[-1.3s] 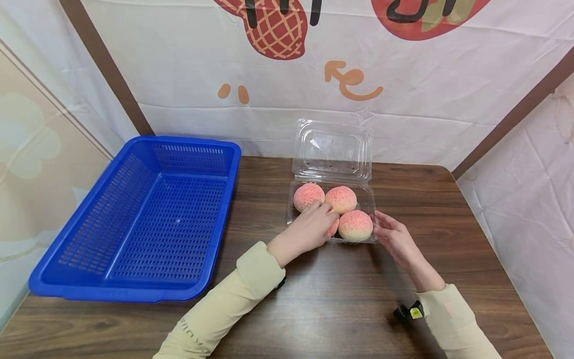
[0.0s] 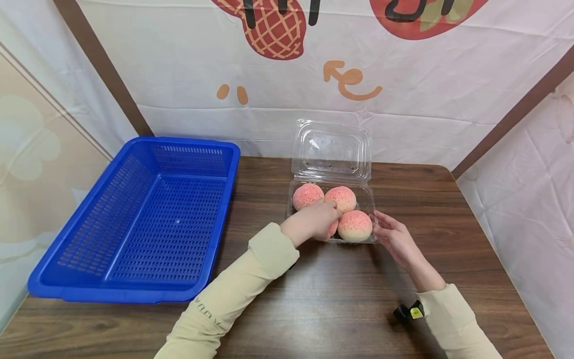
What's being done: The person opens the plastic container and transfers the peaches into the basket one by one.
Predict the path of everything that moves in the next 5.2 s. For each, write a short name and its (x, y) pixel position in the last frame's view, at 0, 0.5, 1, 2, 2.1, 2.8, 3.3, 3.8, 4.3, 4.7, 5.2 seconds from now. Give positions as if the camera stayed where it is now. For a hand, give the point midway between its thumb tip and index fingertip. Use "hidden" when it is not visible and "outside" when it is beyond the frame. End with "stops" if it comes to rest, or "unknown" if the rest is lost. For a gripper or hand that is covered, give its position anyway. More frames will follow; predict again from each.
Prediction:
pink and cream peach: (326, 225) (325, 225) (325, 225) (325, 225) (325, 225) (326, 221) (327, 217) (327, 210) (327, 204) (327, 198) (326, 192)
left hand: (319, 227) (319, 226) (317, 229) (319, 228) (320, 228) (320, 228) (322, 225) (322, 218) (323, 215) (321, 208) (319, 203)

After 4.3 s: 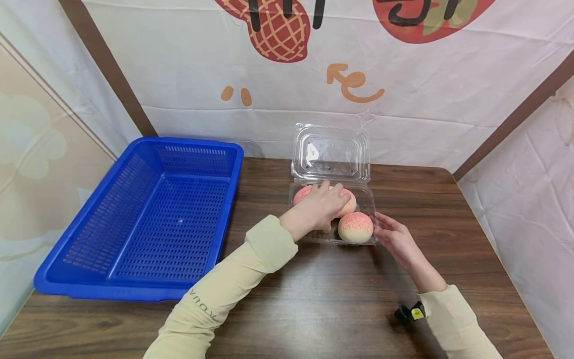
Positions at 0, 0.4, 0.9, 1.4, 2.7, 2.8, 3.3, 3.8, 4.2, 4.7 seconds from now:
pink and cream peach: (329, 205) (329, 199) (328, 193) (327, 187) hidden hidden hidden hidden hidden hidden
left hand: (325, 216) (323, 209) (321, 204) (318, 196) (309, 177) (308, 176) (303, 173) (299, 171) (291, 170) (282, 168)

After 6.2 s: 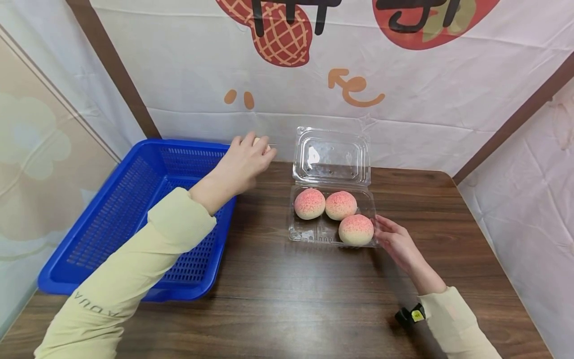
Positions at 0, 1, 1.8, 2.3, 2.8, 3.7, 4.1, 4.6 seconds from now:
pink and cream peach: hidden hidden (213, 160) (207, 160) (198, 164) (188, 170) (186, 173) (183, 179)
left hand: (249, 166) (229, 165) (212, 167) (202, 170) (194, 173) (186, 172) (185, 176) (182, 180)

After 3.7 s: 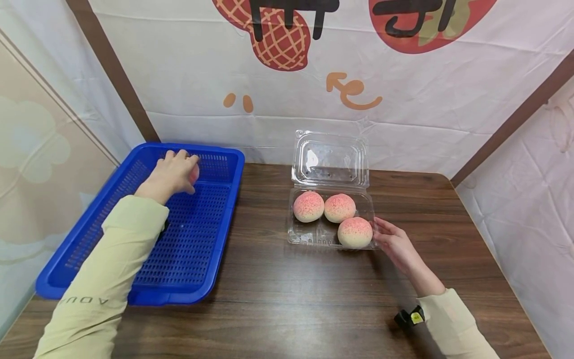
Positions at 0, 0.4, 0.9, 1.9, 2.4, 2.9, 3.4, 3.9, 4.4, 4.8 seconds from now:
pink and cream peach: (187, 173) (185, 176) (182, 181) (178, 187) (177, 187) (171, 187) stops
left hand: (185, 175) (184, 179) (181, 183) (178, 189) (180, 187) (182, 181) (187, 176) (193, 172) (200, 170) (204, 168)

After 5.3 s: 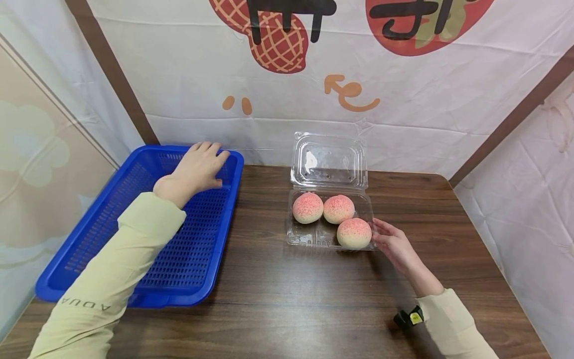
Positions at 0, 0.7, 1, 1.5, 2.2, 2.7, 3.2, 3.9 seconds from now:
left hand: (214, 170) (226, 171) (230, 170) (237, 170) (247, 168) (253, 167) (258, 167) (265, 168)

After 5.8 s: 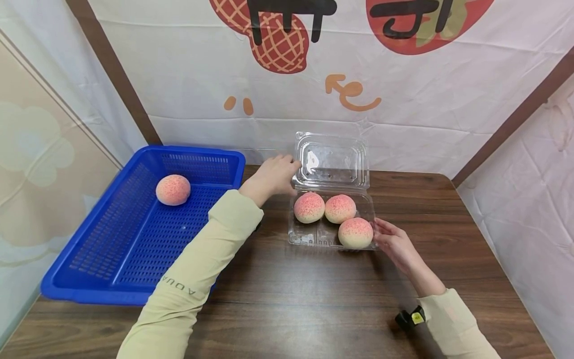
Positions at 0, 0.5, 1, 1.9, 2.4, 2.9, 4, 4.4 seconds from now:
left hand: (287, 181) (292, 185) (294, 190) (300, 199) (302, 204) (304, 206) (307, 215) (307, 216)

